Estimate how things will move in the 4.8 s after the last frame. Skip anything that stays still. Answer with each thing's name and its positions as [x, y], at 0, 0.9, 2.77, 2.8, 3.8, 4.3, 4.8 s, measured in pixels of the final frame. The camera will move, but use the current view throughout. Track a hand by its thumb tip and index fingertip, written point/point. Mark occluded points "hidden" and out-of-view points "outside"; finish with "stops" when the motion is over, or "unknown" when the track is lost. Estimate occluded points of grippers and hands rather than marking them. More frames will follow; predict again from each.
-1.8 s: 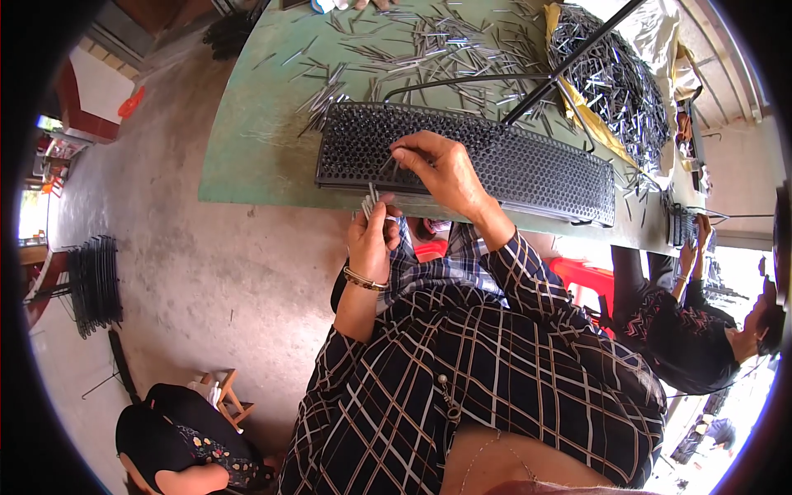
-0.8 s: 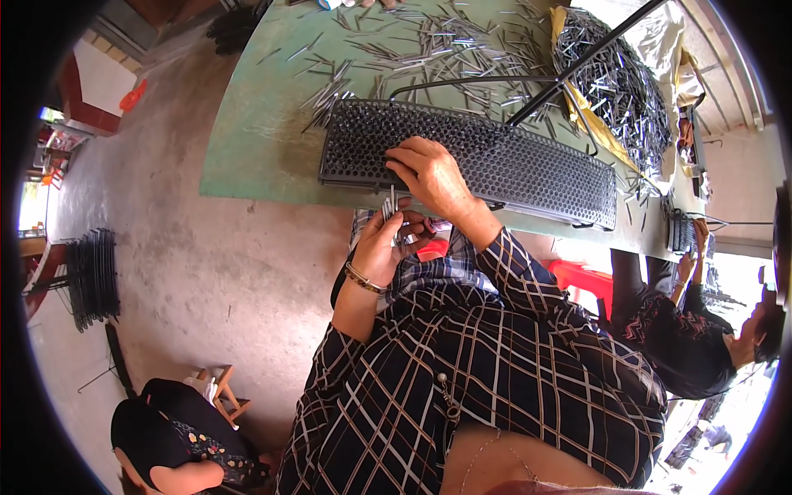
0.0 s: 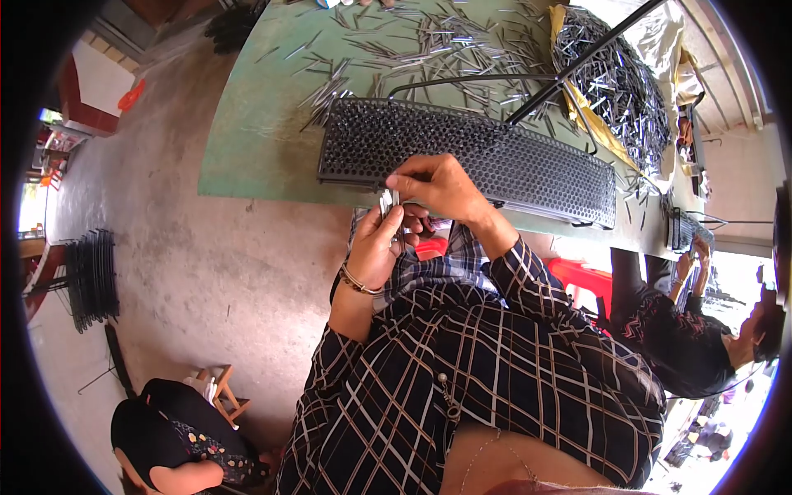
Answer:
bunch of thin metal tubes: [389, 203] [385, 208] [383, 209] [383, 209] [388, 213] [386, 215] [400, 217]
left hand: [397, 206]/[411, 199] [393, 211]/[405, 201] [392, 211]/[403, 196] [392, 213]/[403, 195] [401, 218]/[413, 208] [401, 220]/[412, 207] [409, 221]/[426, 226]
right hand: [395, 179]/[396, 180] [387, 168]/[386, 156] [385, 153]/[386, 146] [382, 150]/[384, 143] [372, 169]/[371, 158] [372, 171]/[371, 160] [405, 203]/[406, 198]

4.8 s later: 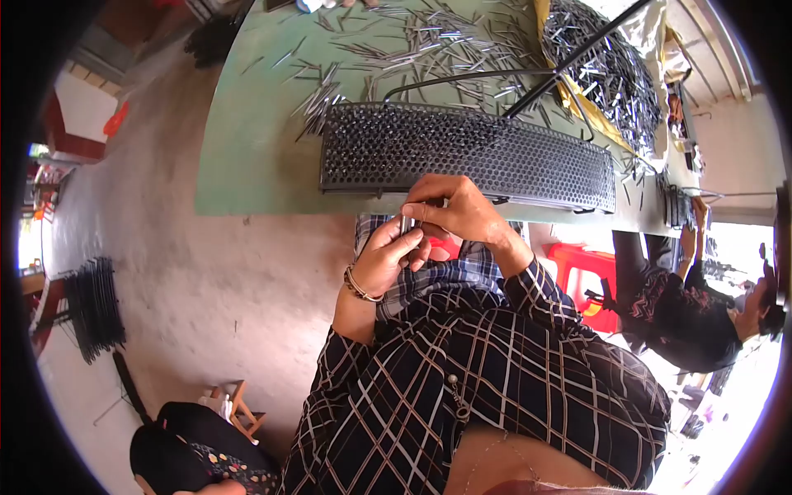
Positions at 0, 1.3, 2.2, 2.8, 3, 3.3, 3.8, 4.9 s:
bunch of thin metal tubes: [407, 224] [429, 202] [407, 214] [412, 216] [411, 217] [415, 218] [417, 220] [421, 211]
few thin metal tubes: hidden [439, 198] [424, 158] hidden hidden hidden hidden hidden
left hand: [417, 227]/[434, 231] [428, 204]/[436, 205] [420, 215]/[430, 214] [422, 219]/[431, 214] [421, 223]/[431, 215] [425, 223]/[434, 216] [426, 224]/[436, 219] [428, 215]/[441, 207]
right hand: [412, 210]/[411, 204] [441, 182]/[440, 177] [432, 148]/[432, 139] [429, 154]/[428, 146] [424, 164]/[423, 155] [417, 164]/[416, 154] [419, 160]/[419, 149] [431, 201]/[429, 195]

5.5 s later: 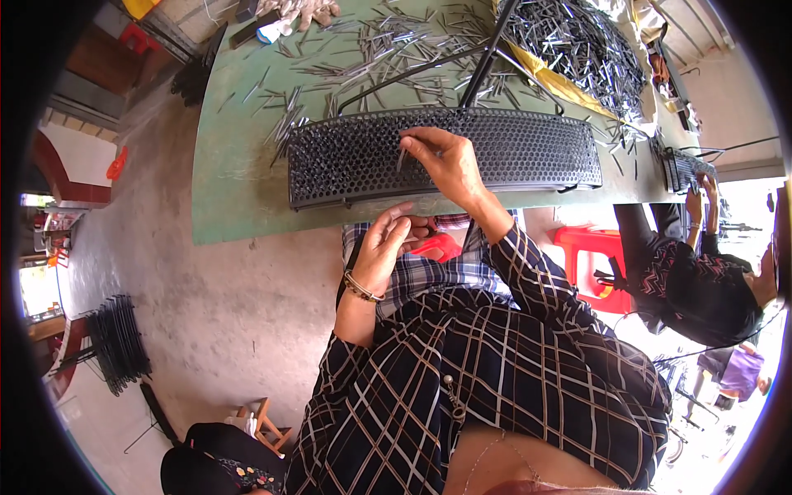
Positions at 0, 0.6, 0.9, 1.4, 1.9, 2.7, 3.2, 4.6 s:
left hand: [405, 221]/[412, 208] [409, 229]/[415, 216] [409, 228]/[415, 217] [409, 230]/[414, 218] [364, 208]/[368, 193] [430, 21]/[431, 21] [496, 10]/[492, 9] [527, 18]/[505, 25]
right hand: [405, 148]/[404, 140] [403, 151]/[402, 140] [397, 163]/[396, 153] [400, 162]/[400, 152] [449, 177]/[448, 169] [581, 112]/[575, 120] [547, 42]/[556, 47] [530, 33]/[545, 39]

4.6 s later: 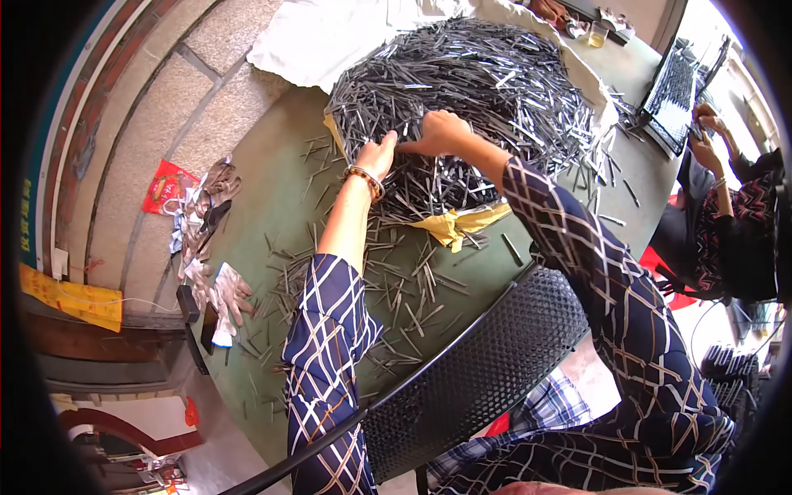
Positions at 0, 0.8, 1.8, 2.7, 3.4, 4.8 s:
bunch of thin metal tubes: hidden [386, 134] [333, 201] [250, 459] [283, 454] [445, 465]
left hand: [391, 132]/[382, 150] [375, 120]/[392, 136] [312, 174]/[324, 184] [233, 446]/[240, 450] [284, 443]/[285, 445] [432, 460]/[446, 449]
right hand: [408, 154]/[429, 135] [381, 171]/[388, 152] [574, 228]/[567, 222] [578, 256]/[569, 238] [562, 335]/[554, 313] [429, 459]/[430, 451]

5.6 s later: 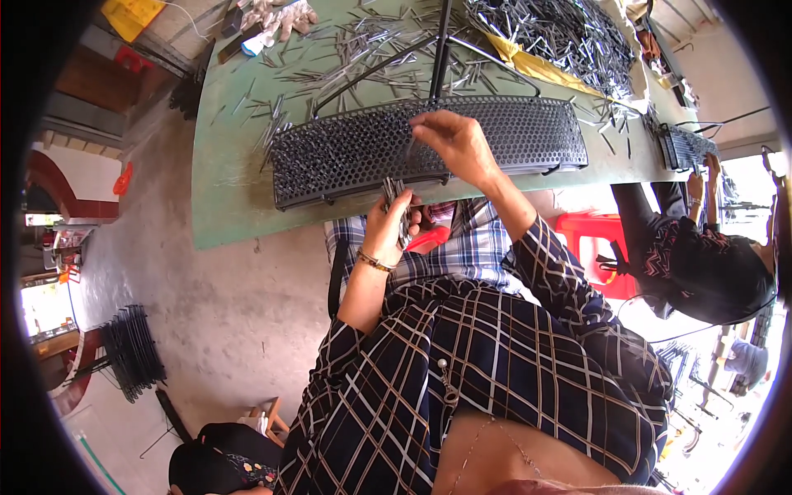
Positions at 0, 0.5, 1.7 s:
right hand: [418, 134]/[415, 127] [404, 130]/[403, 120] [409, 169]/[411, 160]

